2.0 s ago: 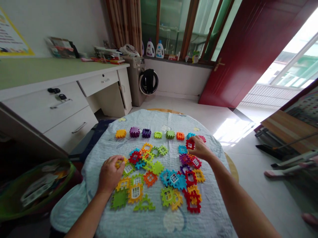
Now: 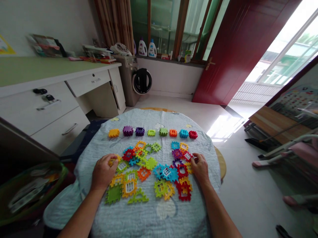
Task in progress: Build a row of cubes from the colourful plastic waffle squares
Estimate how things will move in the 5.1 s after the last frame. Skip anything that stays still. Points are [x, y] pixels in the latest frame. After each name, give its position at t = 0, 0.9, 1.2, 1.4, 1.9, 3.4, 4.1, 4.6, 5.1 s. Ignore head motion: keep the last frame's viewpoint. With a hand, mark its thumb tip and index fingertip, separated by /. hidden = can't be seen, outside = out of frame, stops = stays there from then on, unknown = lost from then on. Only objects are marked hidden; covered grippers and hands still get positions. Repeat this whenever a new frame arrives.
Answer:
red waffle frame square: [182, 171] [182, 171] [182, 171] [182, 171] hidden [180, 170] [199, 163] [197, 165] [191, 154]
blue square with white window: [166, 172] [166, 172] [166, 172] [166, 172] [160, 165] [157, 165] stops
blue waffle frame square: [159, 171] [159, 171] [159, 171] [159, 171] [153, 167] [150, 169] stops
solid blue waffle square: [173, 175] [173, 175] [173, 175] [173, 175] [165, 167] [163, 169] stops
right hand: [192, 157]/[192, 155] [188, 158]/[191, 152] [191, 157]/[192, 152] [187, 162]/[186, 161] [167, 171]/[165, 166] [181, 170]/[179, 166] [199, 164]/[199, 164] [194, 169]/[197, 164] [188, 156]/[191, 150]

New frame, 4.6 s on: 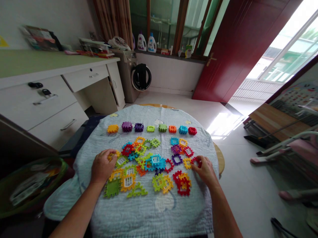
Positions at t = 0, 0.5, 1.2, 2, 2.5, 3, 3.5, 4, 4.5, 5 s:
red square with white window: [188, 151] [188, 151] [188, 151] [193, 131] stops
red waffle frame square: [195, 161] [189, 150] [188, 150] [193, 130] [192, 129] hidden hidden hidden hidden hidden
left hand: [115, 155]/[116, 153] [115, 154]/[116, 153] [116, 155]/[116, 153] [116, 155]/[116, 153] [115, 154]/[115, 153] [115, 154]/[116, 153] [116, 155]/[117, 154] [120, 156]/[120, 153] [121, 157]/[120, 153] [142, 160]/[143, 146]
right hand: [193, 164]/[195, 160] [187, 152]/[190, 146] [186, 152]/[190, 146] [195, 133]/[194, 124] [195, 132]/[190, 124] [195, 131]/[196, 122] [191, 153]/[191, 148] stops

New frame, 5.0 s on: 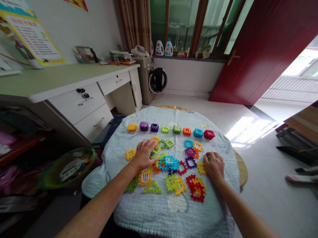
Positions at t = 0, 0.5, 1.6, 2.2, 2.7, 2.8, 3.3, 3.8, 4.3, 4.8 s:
blue square with white window: [169, 160] [181, 163] [181, 163] [181, 163] [167, 163] [166, 163] [166, 164] [197, 133] stops
blue waffle frame square: [163, 164] [163, 164] [163, 164] [163, 164] [163, 164] [163, 165] [163, 165] [196, 135] stops
left hand: [156, 158]/[158, 145] [176, 162]/[179, 157] [135, 149]/[134, 145] stops
right hand: [206, 156]/[206, 155] [206, 156]/[206, 156] [206, 158]/[205, 157] [180, 169]/[179, 156] [166, 168]/[164, 155] [165, 169]/[163, 156] [166, 169]/[162, 156] [198, 140]/[196, 131] [201, 134]/[197, 127] [201, 136]/[197, 126]

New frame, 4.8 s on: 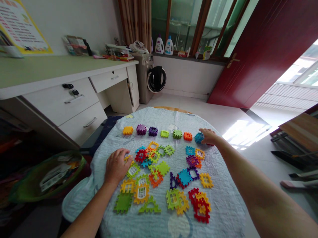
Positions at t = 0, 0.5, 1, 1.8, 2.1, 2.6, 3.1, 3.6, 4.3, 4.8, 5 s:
yellow waffle frame square: [206, 180] [206, 180] [206, 180] [206, 180] [206, 180] [207, 177] [206, 175] [202, 152] [200, 152] [200, 149] [179, 157]
yellow waffle frame square: [200, 154] [200, 154] [200, 154] [200, 154] [200, 154] [200, 154] [200, 154] [200, 154] [200, 154] [200, 150] [179, 159]
right hand: [203, 142]/[198, 130] [204, 142]/[198, 130] [202, 153]/[201, 147] [213, 169]/[210, 167] [209, 180]/[205, 170] [206, 181]/[206, 172] [204, 180]/[205, 169] [201, 155]/[201, 148] [198, 157]/[198, 149] [197, 154]/[198, 146] [180, 164]/[178, 154]

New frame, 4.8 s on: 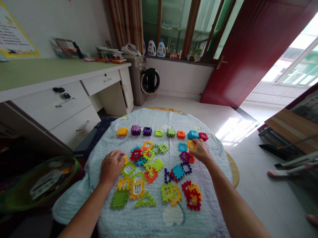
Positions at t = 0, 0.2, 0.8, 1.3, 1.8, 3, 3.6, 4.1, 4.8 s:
yellow waffle frame square: [192, 145] [172, 154] [171, 157] [174, 158] [123, 130] stops
yellow waffle frame square: [192, 146] [172, 155] [171, 158] [174, 159] [123, 132] [123, 131] hidden hidden hidden
red patterned waffle square: [136, 155] [136, 155] [136, 155] [136, 155] [136, 155] [136, 155] [136, 155] [138, 154] [168, 162]
left hand: [123, 157]/[124, 156] [124, 156]/[124, 156] [166, 167]/[168, 154] [174, 162]/[174, 156] [125, 136]/[125, 130] [121, 136]/[125, 129] [125, 137]/[128, 130] [138, 158]/[141, 152] [165, 160]/[171, 152]
right hand: [189, 150]/[190, 143] [174, 160]/[172, 151] [196, 153]/[196, 150] [196, 154]/[196, 152] stops

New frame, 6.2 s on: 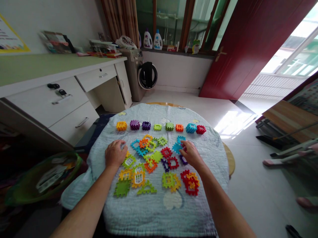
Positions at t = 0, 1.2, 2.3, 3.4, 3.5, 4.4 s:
red arched frame square: [192, 186] [202, 150] [195, 162] [195, 163] [195, 162] [201, 128]
red waffle square: [185, 176] [201, 147] [202, 154] [195, 162] [195, 161] [202, 127]
right hand: [180, 149]/[179, 145] [203, 152]/[199, 150] [199, 156]/[201, 149] [197, 168]/[192, 155] [197, 168]/[192, 157] [205, 131]/[201, 124]

